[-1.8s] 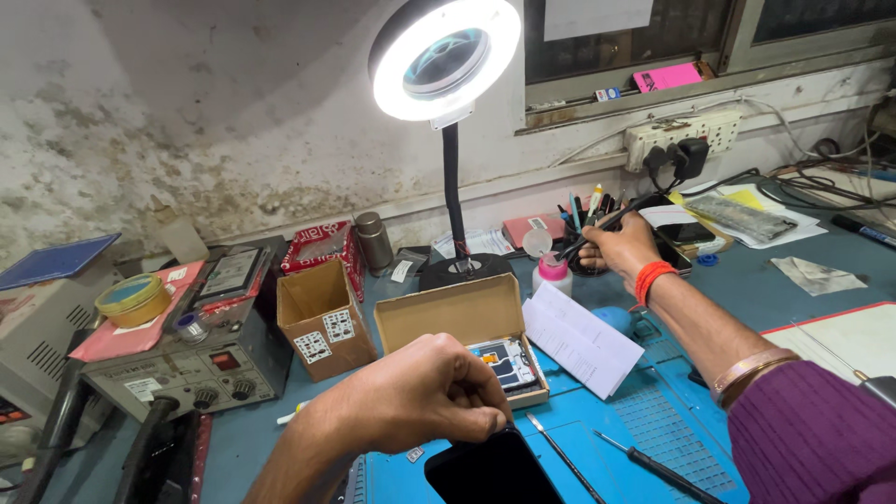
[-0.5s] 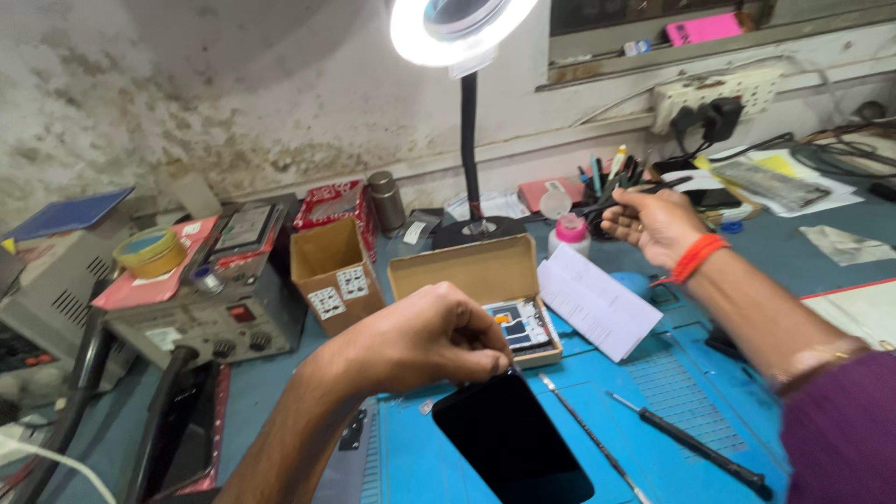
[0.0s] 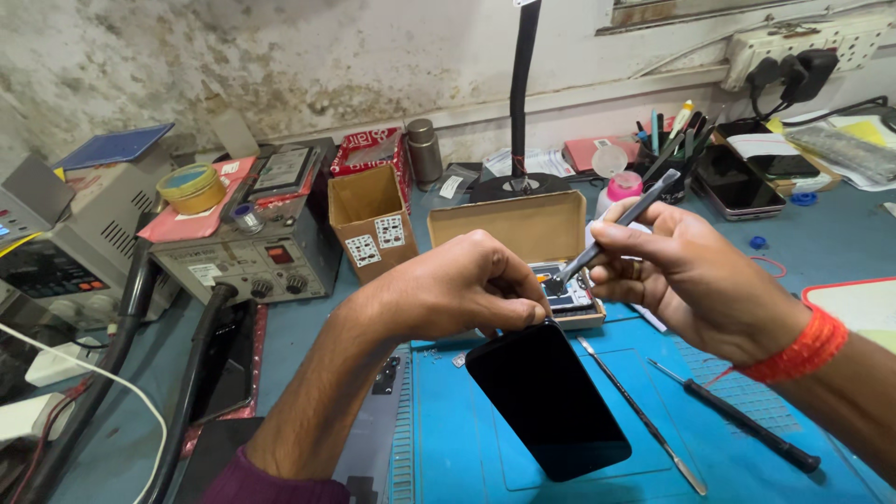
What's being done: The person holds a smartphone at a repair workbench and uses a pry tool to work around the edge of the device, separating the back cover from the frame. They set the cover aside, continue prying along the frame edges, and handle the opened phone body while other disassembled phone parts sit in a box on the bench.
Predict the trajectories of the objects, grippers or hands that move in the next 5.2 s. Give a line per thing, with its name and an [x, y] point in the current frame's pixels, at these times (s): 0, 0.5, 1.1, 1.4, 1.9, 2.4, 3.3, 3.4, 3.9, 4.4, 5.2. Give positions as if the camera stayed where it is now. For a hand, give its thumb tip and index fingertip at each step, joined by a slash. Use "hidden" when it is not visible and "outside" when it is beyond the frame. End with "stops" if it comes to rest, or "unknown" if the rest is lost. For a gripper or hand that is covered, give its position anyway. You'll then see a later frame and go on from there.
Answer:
black smartphone: [547, 400] [548, 399] [548, 398] [548, 398] [549, 400] [554, 405] [581, 436] stops
long black brush: [616, 227] [610, 245] [628, 243] [643, 244] [677, 260] [742, 285] [776, 308] [829, 301] outside outside [759, 361]
left hand: [534, 320]/[542, 321] [534, 316]/[538, 315] [534, 316]/[538, 311] [536, 315]/[541, 308] [540, 321]/[541, 320] [554, 334]/[556, 329] [581, 407]/[579, 396] [580, 403]/[583, 393] [574, 401]/[582, 393] [582, 404]/[585, 394] [603, 404]/[596, 392]
right hand: [607, 223]/[604, 234] [607, 242]/[597, 241] [620, 248]/[617, 247] [625, 260]/[631, 246] [640, 283]/[657, 256] [663, 308]/[690, 276] [716, 327]/[698, 309] [738, 322]/[725, 312] [708, 373]/[705, 352] [703, 385]/[696, 360] [674, 344]/[670, 341]

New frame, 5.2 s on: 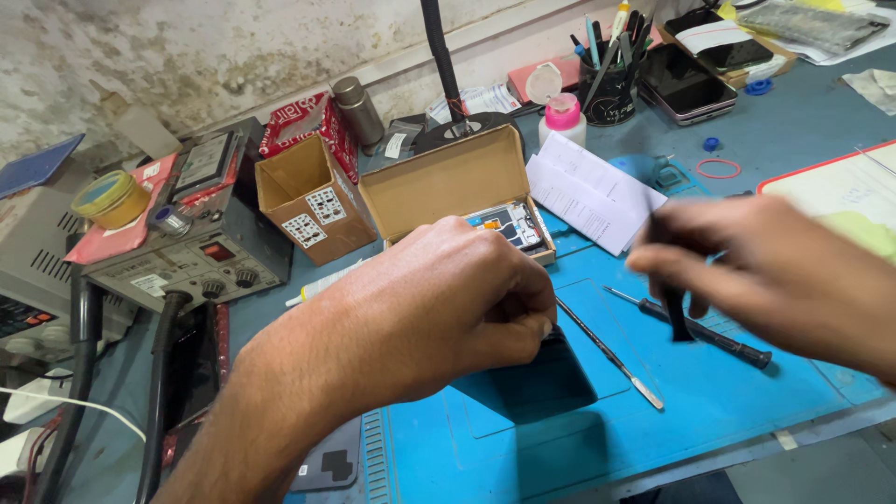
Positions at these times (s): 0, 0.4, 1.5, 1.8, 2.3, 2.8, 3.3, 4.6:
black smartphone: [525, 378] [521, 376] [523, 364] [529, 369] [529, 375] [533, 374] [547, 377] [552, 352]
long black brush: [666, 277] [675, 312] [703, 304] stops
thin metal pry tool: [599, 344] [599, 344] [698, 367] [756, 285] [738, 299] [757, 331] [786, 361] [736, 384]
left hand: [542, 346]/[541, 333] [535, 339]/[539, 327] [528, 316]/[527, 313] [532, 325]/[532, 317] [536, 330]/[535, 323] [549, 332]/[547, 325] [576, 327]/[569, 321] [590, 349]/[579, 313]
right hand: [630, 267]/[629, 265] [656, 323]/[664, 287] [665, 336]/[668, 332] [767, 301]/[758, 279] [713, 292]/[717, 280] [711, 334]/[751, 310] [706, 348]/[757, 333] [716, 387]/[752, 364]

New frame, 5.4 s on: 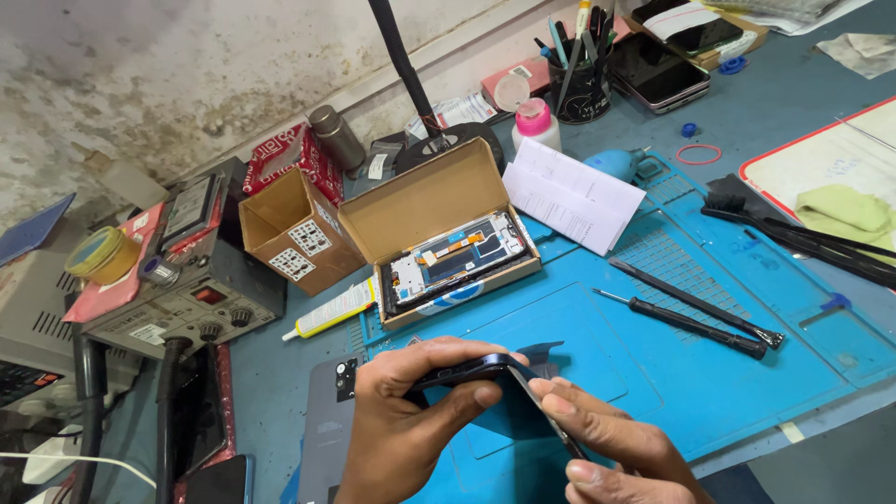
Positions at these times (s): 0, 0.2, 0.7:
black smartphone: [483, 386] [482, 390] [501, 400]
thin metal pry tool: [571, 445] [574, 448] [657, 440]
left hand: [497, 393]/[503, 359] [495, 396]/[497, 359] [453, 393]/[458, 353]
right hand: [581, 458]/[553, 405] [587, 456]/[570, 414] [660, 439]/[649, 412]

